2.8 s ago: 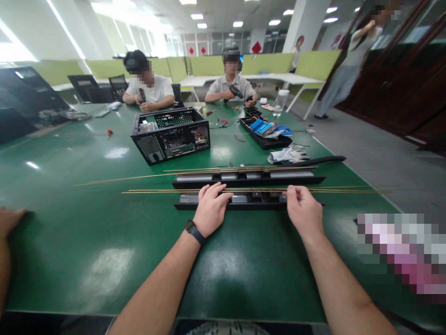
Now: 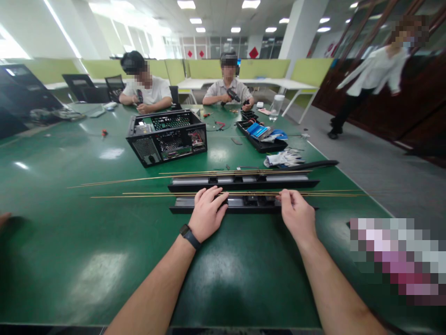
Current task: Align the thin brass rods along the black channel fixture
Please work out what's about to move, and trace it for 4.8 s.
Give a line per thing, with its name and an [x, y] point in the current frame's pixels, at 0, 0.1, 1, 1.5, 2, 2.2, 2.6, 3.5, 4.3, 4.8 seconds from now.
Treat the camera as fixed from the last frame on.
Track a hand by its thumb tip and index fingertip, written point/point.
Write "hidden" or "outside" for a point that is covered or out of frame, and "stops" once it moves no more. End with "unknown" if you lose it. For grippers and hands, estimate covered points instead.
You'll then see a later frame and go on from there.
thin brass rod: [227, 195] [228, 196] [225, 196] [225, 196] [220, 196] [219, 196] [215, 196] [212, 196] [206, 194] [206, 194]

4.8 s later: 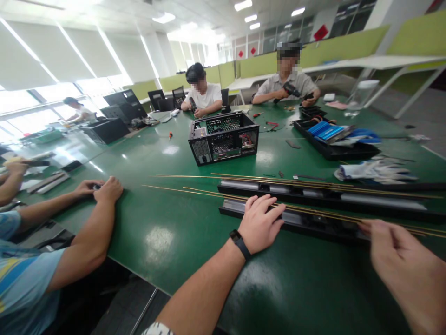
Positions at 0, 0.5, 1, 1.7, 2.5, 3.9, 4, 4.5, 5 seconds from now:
thin brass rod: [254, 200] [256, 202] [253, 202] [246, 202] [242, 201] stops
right hand: [373, 227]/[366, 226] [381, 223]/[366, 222] [375, 222]/[360, 222] [371, 222]/[357, 221] [399, 223]/[372, 223] [377, 220]/[356, 219] [375, 220]/[355, 219] [373, 220]/[355, 219] [377, 221]/[359, 220]

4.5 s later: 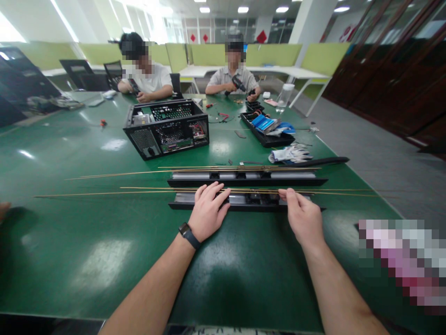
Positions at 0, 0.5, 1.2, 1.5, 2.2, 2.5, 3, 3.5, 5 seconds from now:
thin brass rod: [194, 192] [195, 192] [197, 192] [201, 192] [203, 192] [204, 192] [208, 192] [214, 191] [232, 193]
right hand: [288, 189]/[279, 191] [290, 190]/[281, 191] [291, 191]/[283, 191] [294, 190]/[286, 191] [298, 191]/[291, 192] [291, 191]/[285, 192] [291, 191]/[285, 192] [294, 191]/[288, 192] [304, 191]/[298, 193]

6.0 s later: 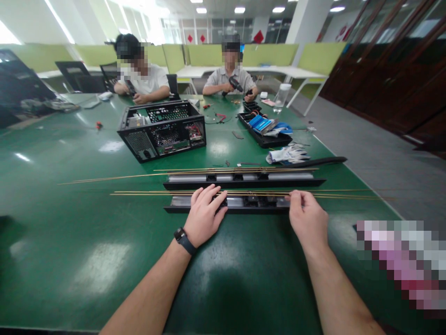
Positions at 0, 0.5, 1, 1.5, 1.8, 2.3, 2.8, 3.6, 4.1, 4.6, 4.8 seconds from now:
thin brass rod: [241, 195] [245, 195] [254, 195] [258, 195] [258, 193] [266, 193] [274, 193] [280, 194] [282, 194] [284, 194] [286, 195]
right hand: [294, 192]/[289, 194] [297, 193]/[294, 195] [297, 192]/[295, 195] [295, 193]/[292, 195] [292, 193]/[290, 195] [303, 195]/[299, 195] [303, 195]/[301, 195] [303, 194]/[301, 195] [301, 195]/[299, 196] [297, 195]/[296, 196] [304, 195]/[301, 197]

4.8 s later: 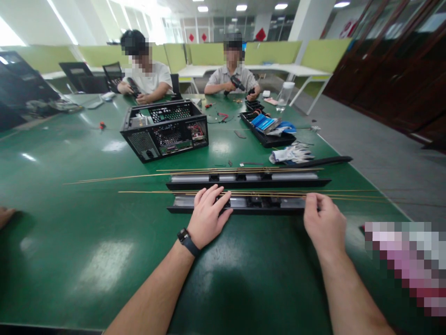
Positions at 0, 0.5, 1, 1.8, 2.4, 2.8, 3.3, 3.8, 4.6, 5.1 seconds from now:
thin brass rod: [291, 195] [293, 197] [295, 197] [298, 196] [298, 196] [302, 196] [303, 196] [302, 196] [301, 196] [293, 197]
right hand: [309, 196]/[306, 198] [309, 195]/[306, 197] [310, 196]/[308, 197] [313, 196]/[312, 196] [311, 196]/[310, 197] [319, 195]/[318, 197] [317, 195]/[315, 196] [292, 199]/[291, 197] [297, 198]/[294, 197] [294, 198]/[290, 196]

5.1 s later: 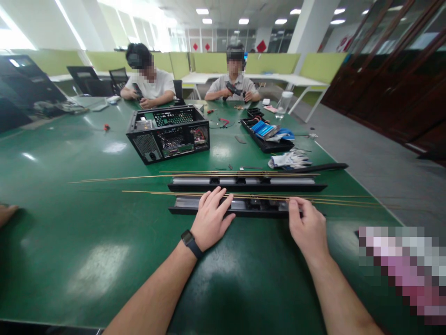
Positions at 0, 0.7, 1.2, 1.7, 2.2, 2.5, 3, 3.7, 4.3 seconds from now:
thin brass rod: [291, 200] [268, 200] [263, 199] [258, 198] [254, 197] [251, 197] [246, 196] stops

